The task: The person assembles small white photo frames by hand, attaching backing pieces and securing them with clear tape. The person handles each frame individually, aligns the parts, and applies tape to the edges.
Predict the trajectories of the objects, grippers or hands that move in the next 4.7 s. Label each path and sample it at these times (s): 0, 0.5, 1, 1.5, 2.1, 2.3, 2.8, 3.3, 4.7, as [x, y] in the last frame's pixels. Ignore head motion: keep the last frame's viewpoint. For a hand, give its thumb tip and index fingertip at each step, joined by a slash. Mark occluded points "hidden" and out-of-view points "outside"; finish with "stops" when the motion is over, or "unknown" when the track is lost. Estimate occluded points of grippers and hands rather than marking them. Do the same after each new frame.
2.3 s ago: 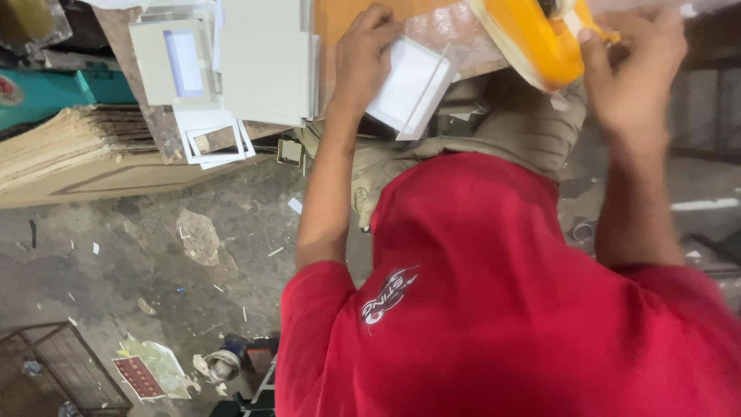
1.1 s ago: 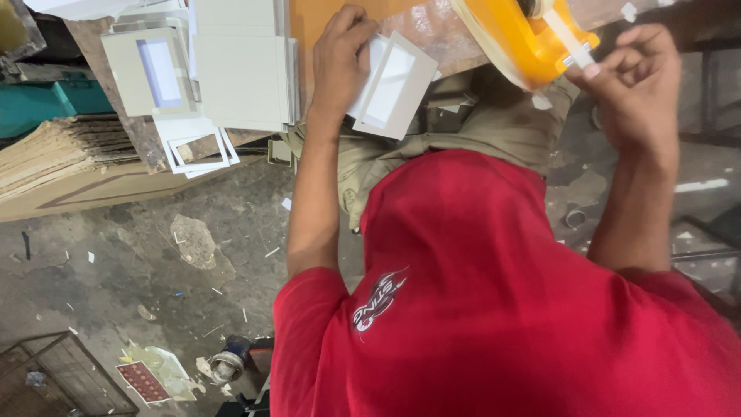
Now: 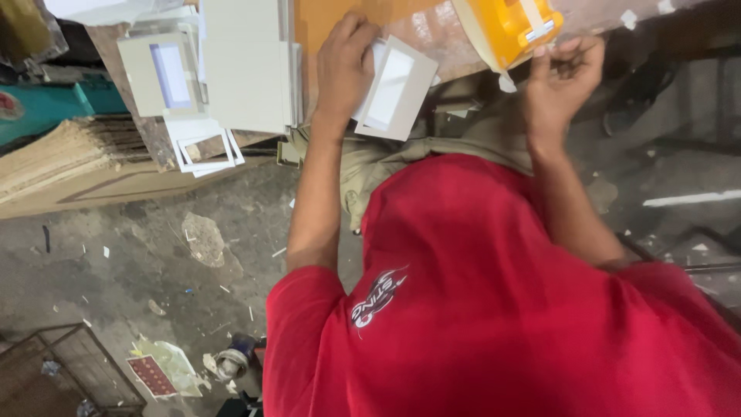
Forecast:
white photo frame with backing: [396, 88] [407, 92] [405, 98] [428, 105] [444, 144] [448, 145] [448, 148] [447, 148] [413, 82]
small piece of clear tape: [551, 47] [572, 50] [533, 61] [501, 91] [476, 110] [477, 115] [476, 121] [475, 119] hidden
left hand: [367, 45]/[373, 31] [405, 70]/[404, 31] [424, 79]/[421, 48] [419, 83]/[417, 66] [417, 103]/[413, 126] [421, 114]/[413, 136] [420, 115]/[414, 144] [420, 116]/[412, 144] [375, 59]/[371, 58]
right hand: [538, 43]/[563, 43] [551, 65]/[581, 50] [512, 83]/[543, 65] [511, 88]/[523, 75] [487, 109]/[507, 66] [485, 115]/[507, 66] [485, 122]/[508, 70] [481, 121]/[502, 74] [450, 67]/[440, 51]

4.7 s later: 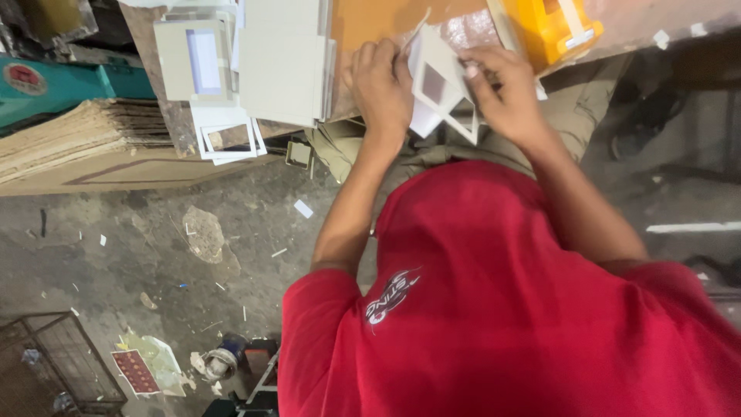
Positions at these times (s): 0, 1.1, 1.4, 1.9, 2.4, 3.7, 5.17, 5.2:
white photo frame with backing: [438, 81] [441, 74] [438, 78] [437, 80] [444, 77] [440, 91] [424, 44] [424, 45]
small piece of clear tape: hidden hidden hidden hidden [593, 25] [512, 91] [488, 67] [486, 67]
left hand: [404, 56]/[400, 55] [409, 54]/[410, 33] [411, 56]/[415, 46] [401, 51]/[404, 37] [404, 53]/[408, 38] [392, 62]/[398, 48] [432, 80]/[421, 64] [438, 83]/[426, 66]
right hand: [475, 70]/[467, 54] [472, 62]/[472, 49] [468, 65]/[470, 52] [576, 66]/[585, 38] [593, 25]/[587, 35] [514, 94]/[536, 61] [491, 70]/[518, 41] [490, 71]/[516, 42]

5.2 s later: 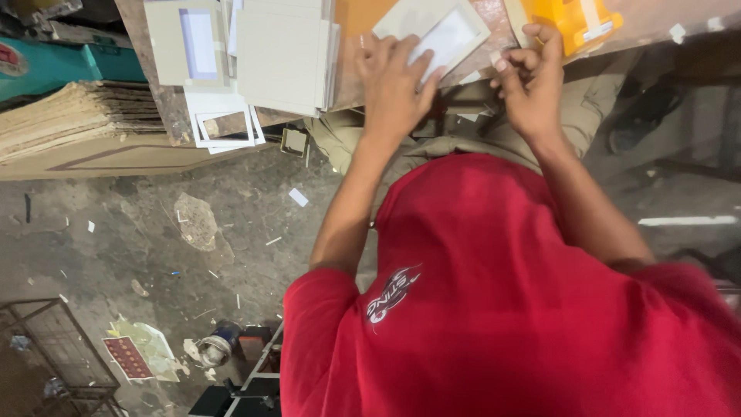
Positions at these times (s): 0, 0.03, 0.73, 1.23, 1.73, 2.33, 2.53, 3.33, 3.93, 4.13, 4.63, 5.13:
white photo frame with backing: [432, 32] [431, 33] [428, 34] [429, 27] [430, 27] [436, 20] [439, 20] [438, 32] [451, 56] [453, 65] [449, 69] [458, 63]
small piece of clear tape: [496, 58] [494, 58] [459, 61] [459, 65] [458, 61] [459, 59] [459, 56] [456, 62] [479, 91] [476, 104] [462, 91] [480, 91]
left hand: [438, 71]/[427, 53] [445, 73]/[433, 55] [452, 76]/[444, 66] [450, 75]/[445, 62] [446, 71]/[445, 59] [444, 72]/[447, 57] [446, 70]/[442, 43] [442, 82]/outside [465, 104]/[382, 16] [471, 128]/[386, 29] [465, 137]/[394, 30] [471, 128]/[396, 24]
right hand: [499, 61]/[528, 31] [497, 62]/[526, 32] [461, 54]/[494, 35] [462, 60]/[490, 38] [464, 58]/[494, 33] [462, 57]/[496, 31] [463, 56]/[498, 32] [461, 66]/[468, 60] [486, 100]/[508, 76] [485, 110]/[509, 77] [612, 32]/[631, 14] [601, 16]/[604, 9]

